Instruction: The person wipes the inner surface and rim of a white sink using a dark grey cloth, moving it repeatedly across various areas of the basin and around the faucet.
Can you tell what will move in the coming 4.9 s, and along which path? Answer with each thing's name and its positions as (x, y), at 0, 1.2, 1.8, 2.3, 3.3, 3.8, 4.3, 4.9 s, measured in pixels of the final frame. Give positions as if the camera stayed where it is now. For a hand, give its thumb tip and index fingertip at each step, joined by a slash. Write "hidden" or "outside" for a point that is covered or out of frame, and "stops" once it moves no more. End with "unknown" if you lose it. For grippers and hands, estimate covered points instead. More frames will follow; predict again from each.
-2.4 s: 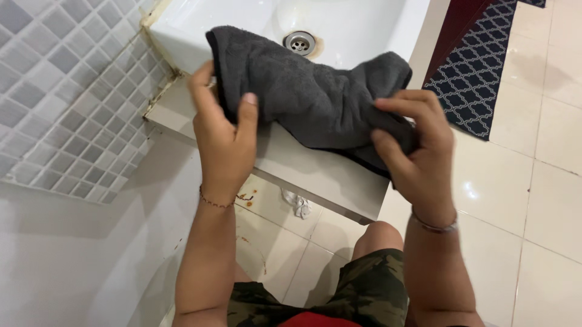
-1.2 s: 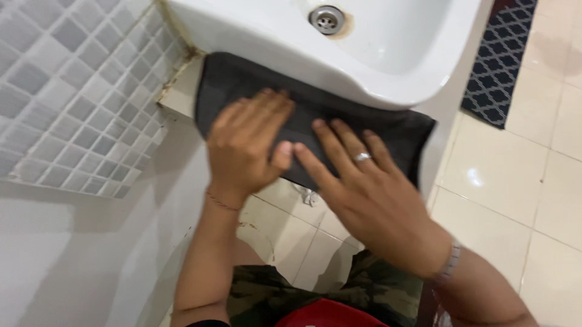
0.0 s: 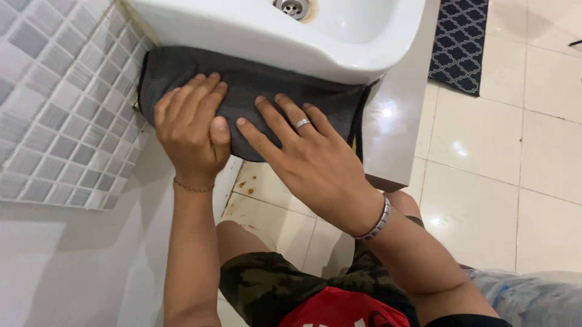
dark grey cloth: (255, 100) (323, 124) (241, 96) (244, 100) (381, 132) (364, 111) (366, 107) (400, 66)
left hand: (217, 110)/(226, 85) (270, 148)/(268, 122) (192, 111)/(189, 92) (184, 110)/(188, 92) (388, 182)/(410, 172) (354, 220)/(365, 183) (373, 207)/(376, 173) (371, 185)/(370, 158)
right hand: (281, 151)/(244, 115) (349, 178)/(325, 160) (247, 130)/(215, 101) (253, 130)/(220, 101) (424, 136)/(419, 110) (396, 110)/(393, 74) (396, 120)/(378, 88) (415, 60)/(391, 52)

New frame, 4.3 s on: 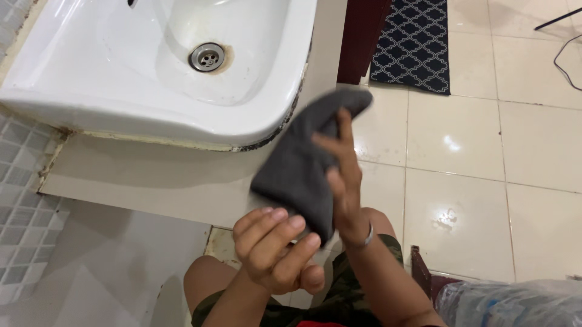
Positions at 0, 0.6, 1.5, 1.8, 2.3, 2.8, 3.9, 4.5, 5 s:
dark grey cloth: (306, 162) (333, 114) (205, 135) (142, 129) (231, 151) (272, 125) (284, 55) (221, 141) (165, 136)
left hand: (316, 274)/(314, 236) (310, 251)/(306, 221) (124, 206)/(139, 198) outside outside (137, 220)/(149, 205) (178, 232)/(183, 217) (77, 295)/(90, 275) (53, 256)/(69, 239)
right hand: (334, 171)/(315, 139) (342, 108)/(324, 100) (177, 164)/(147, 130) (116, 147)/(76, 114) (228, 169)/(194, 141) (268, 134)/(252, 120) (290, 88)/(273, 93) (203, 166)/(178, 147) (147, 124)/(154, 108)

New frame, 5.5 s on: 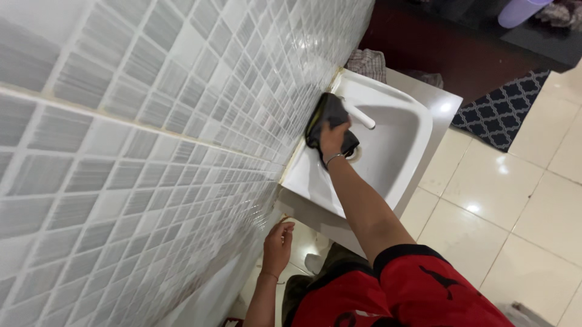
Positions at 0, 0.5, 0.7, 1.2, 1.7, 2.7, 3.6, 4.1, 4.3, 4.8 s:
dark grey cloth: (331, 127) (327, 187) (347, 208) (373, 218) (396, 182) (388, 189) (321, 180) (320, 153) (318, 175) (376, 207)
left hand: (290, 229)/(293, 224) (295, 230)/(299, 225) (303, 238)/(309, 233) (318, 249)/(325, 246) (352, 218)/(355, 215) (326, 266)/(329, 258) (319, 254)/(319, 247) (349, 226)/(348, 219) (353, 232)/(351, 225) (401, 253)/(397, 245)
right hand: (327, 121)/(347, 115) (314, 192)/(327, 169) (340, 214)/(339, 197) (380, 212)/(400, 203) (391, 168)/(421, 154) (374, 197)/(375, 190) (305, 184)/(304, 160) (314, 136)/(338, 123) (305, 176)/(322, 149) (383, 211)/(370, 204)

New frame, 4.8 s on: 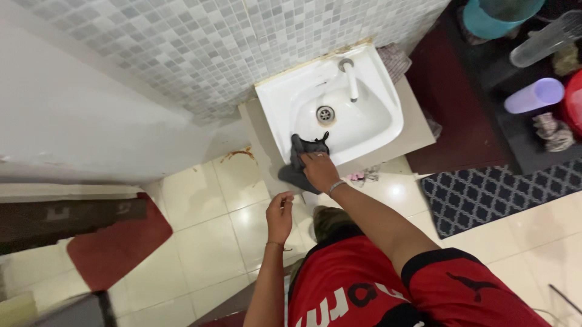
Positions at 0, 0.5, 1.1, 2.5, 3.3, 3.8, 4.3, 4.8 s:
dark grey cloth: (305, 163) (374, 143) (374, 106) (334, 152) (287, 116) (278, 112) (276, 152) (271, 147)
left hand: (289, 200)/(292, 194) (306, 207)/(308, 201) (325, 183)/(324, 177) (292, 242)/(292, 235) (251, 193)/(251, 186) (237, 169)/(239, 164) (204, 163)/(211, 160) (211, 158)/(218, 156)
right hand: (307, 169)/(303, 158) (374, 151)/(370, 131) (364, 111)/(366, 72) (336, 170)/(333, 155) (274, 113)/(284, 90) (264, 112)/(275, 85) (278, 150)/(287, 142) (269, 140)/(285, 133)

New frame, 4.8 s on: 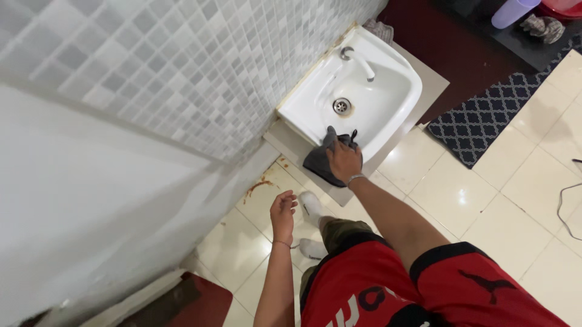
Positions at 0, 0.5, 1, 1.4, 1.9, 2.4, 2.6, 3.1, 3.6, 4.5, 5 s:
dark grey cloth: (332, 157) (316, 114) (320, 105) (322, 141) (352, 168) (386, 134) (404, 111) (409, 106) (372, 152) (411, 114) (399, 128)
left hand: (289, 198)/(293, 193) (284, 156)/(289, 154) (288, 151)/(294, 151) (282, 153)/(290, 154) (306, 161)/(312, 162) (327, 104)/(336, 85) (330, 97)/(338, 82) (327, 94)/(331, 90) (331, 98)/(333, 95) stops
right hand: (328, 151)/(335, 138) (323, 94)/(341, 93) (323, 88)/(350, 86) (323, 143)/(333, 132) (348, 164)/(370, 159) (386, 122)/(415, 117) (402, 97)/(433, 85) (406, 94)/(433, 80) (370, 145)/(400, 139) (409, 103)/(444, 88) (393, 119)/(425, 109)

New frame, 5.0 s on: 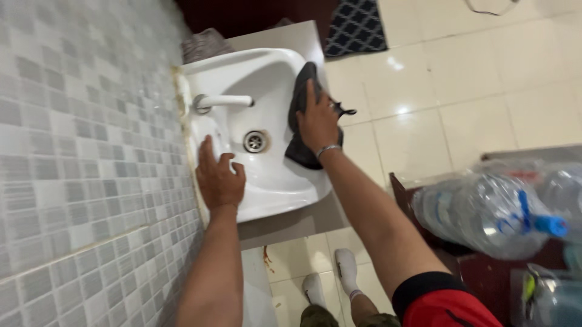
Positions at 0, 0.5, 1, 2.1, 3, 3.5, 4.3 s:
dark grey cloth: (312, 118) (316, 169) (316, 142) (316, 162) (306, 90) (315, 128) (309, 122)
right hand: (298, 115)/(313, 80) (310, 161)/(331, 134) (305, 127)/(328, 97) (309, 148)/(323, 118) (294, 79)/(299, 42) (305, 122)/(305, 91) (299, 110)/(307, 74)

